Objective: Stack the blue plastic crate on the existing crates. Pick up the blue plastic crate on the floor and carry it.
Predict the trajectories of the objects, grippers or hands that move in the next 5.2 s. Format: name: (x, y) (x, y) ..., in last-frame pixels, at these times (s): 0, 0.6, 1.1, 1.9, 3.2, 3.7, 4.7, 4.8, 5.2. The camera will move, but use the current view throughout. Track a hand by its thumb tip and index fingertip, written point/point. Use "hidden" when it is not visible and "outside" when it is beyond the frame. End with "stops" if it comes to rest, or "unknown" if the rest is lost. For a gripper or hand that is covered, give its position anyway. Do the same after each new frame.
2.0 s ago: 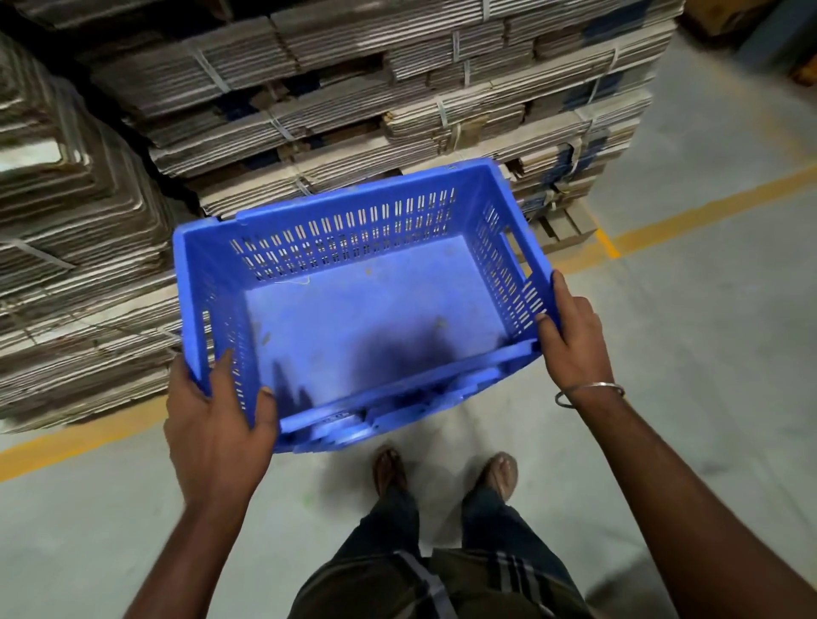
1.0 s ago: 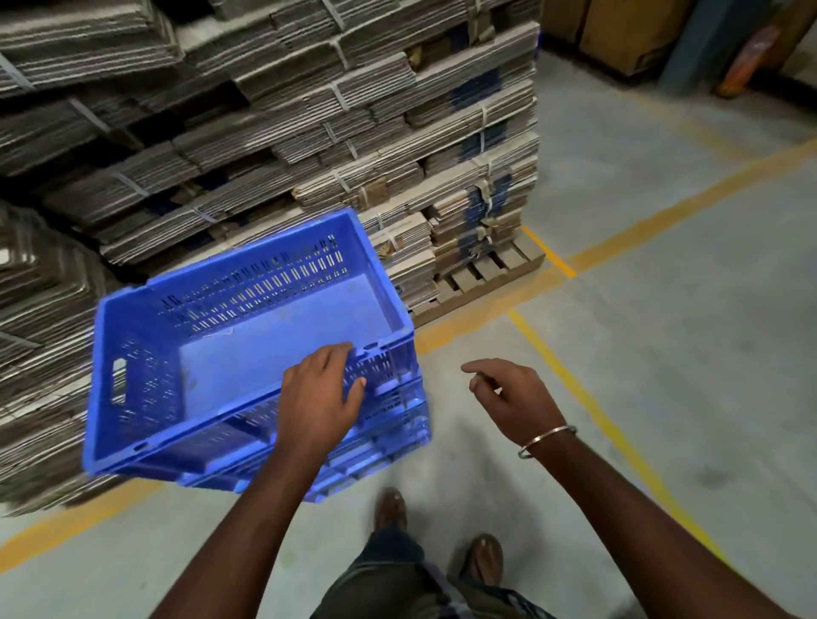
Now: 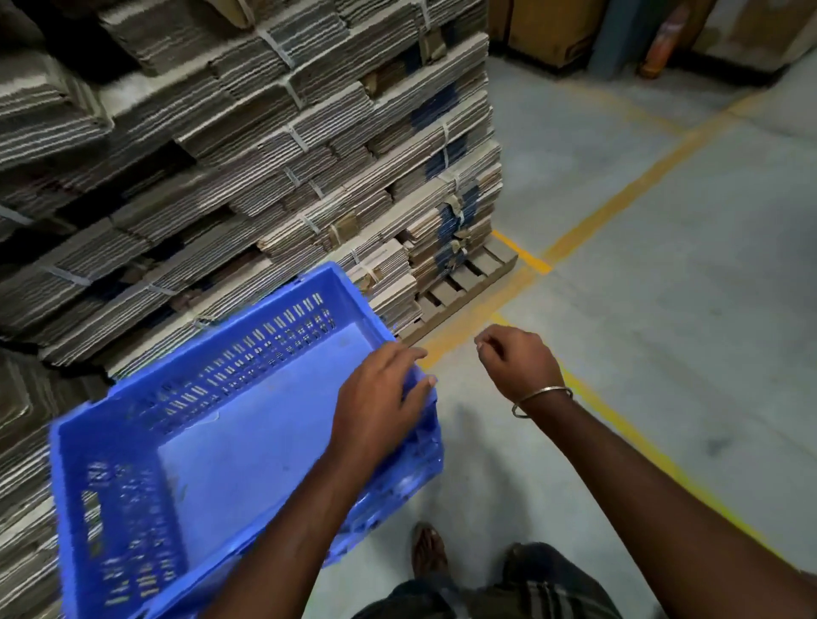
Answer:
left hand: (428, 375)/(424, 356) (613, 284)/(598, 261) (656, 196)/(629, 189) (619, 65)/(594, 70) outside outside (448, 48)/(446, 59) (447, 52)/(446, 65) (443, 59)/(440, 72)
right hand: (486, 344)/(480, 347) (690, 289)/(690, 277) (746, 205)/(747, 196) (692, 78)/(691, 74) outside outside (471, 39)/(472, 44) (472, 44)/(472, 47) (472, 50)/(472, 52)

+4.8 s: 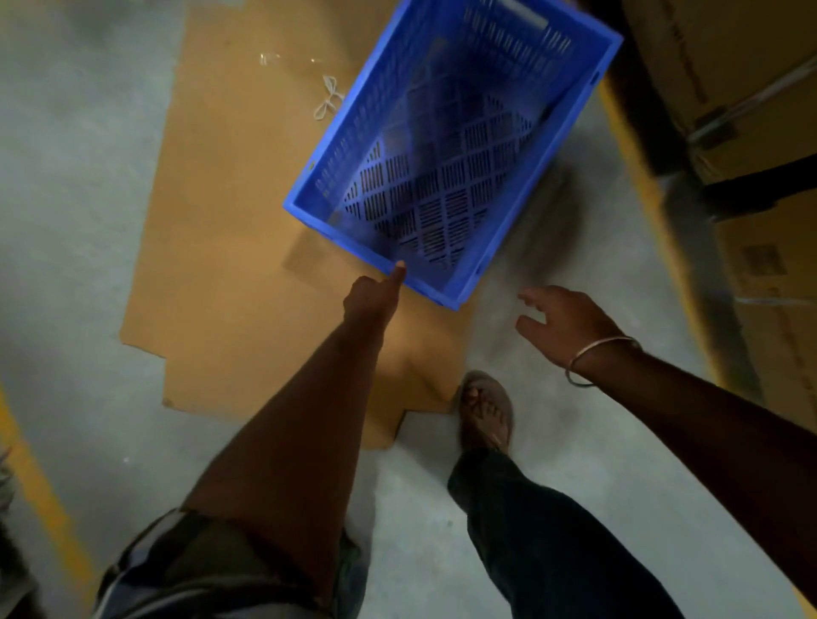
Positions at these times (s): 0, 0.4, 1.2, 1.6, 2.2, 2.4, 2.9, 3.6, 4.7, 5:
blue plastic crate with lattice bottom: (449, 151) (434, 166) (335, 292) (328, 342) outside outside hidden hidden hidden hidden
left hand: (402, 258)/(386, 297) (373, 272)/(359, 288) (226, 393)/(160, 359) (151, 424)/(144, 384) unknown
right hand: (516, 324)/(521, 298) (515, 310)/(519, 286) (485, 273)/(473, 211) (481, 303)/(470, 240) unknown

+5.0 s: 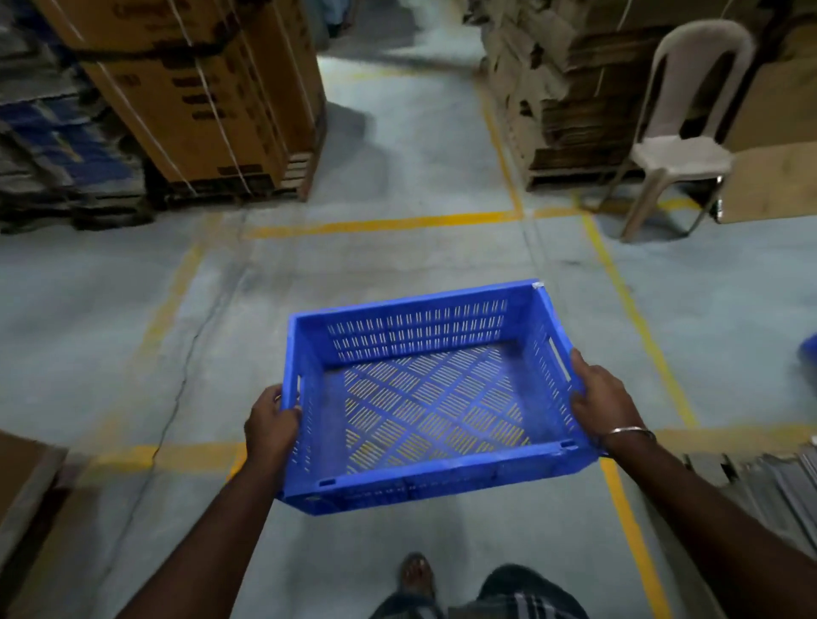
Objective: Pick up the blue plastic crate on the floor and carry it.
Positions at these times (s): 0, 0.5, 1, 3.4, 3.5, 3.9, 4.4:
blue plastic crate with lattice bottom: (431, 398) (506, 270) (594, 179) outside outside outside outside
left hand: (299, 416)/(296, 397) (408, 250)/(407, 241) (515, 153)/(515, 149) unknown
right hand: (579, 399)/(576, 353) (618, 300)/(634, 271) (691, 206)/(711, 192) outside outside outside outside

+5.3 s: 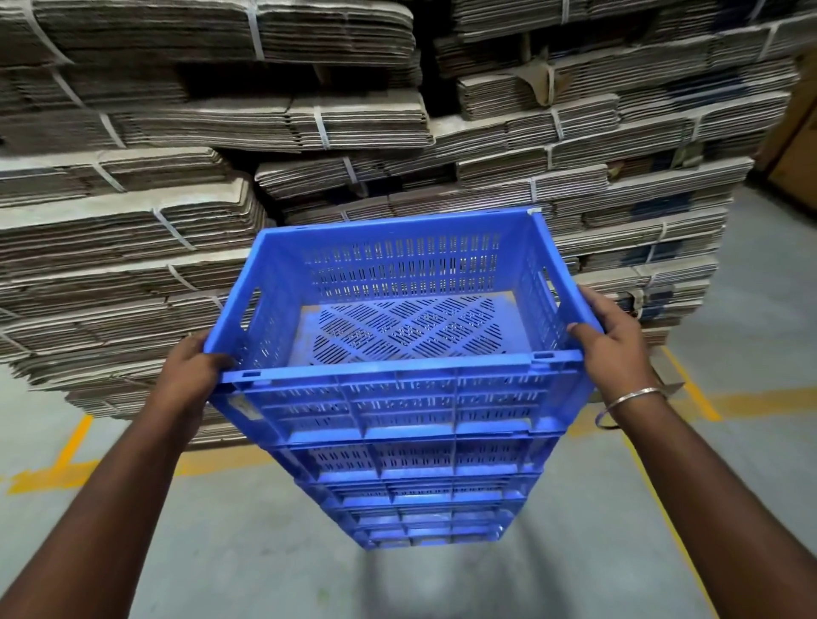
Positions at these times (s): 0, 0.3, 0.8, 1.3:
left hand: (235, 366)/(244, 339) (233, 353)/(237, 330) (227, 367)/(241, 367) (223, 363)/(240, 362)
right hand: (574, 325)/(571, 287) (566, 310)/(584, 283) (591, 314)/(578, 304) (589, 323)/(573, 310)

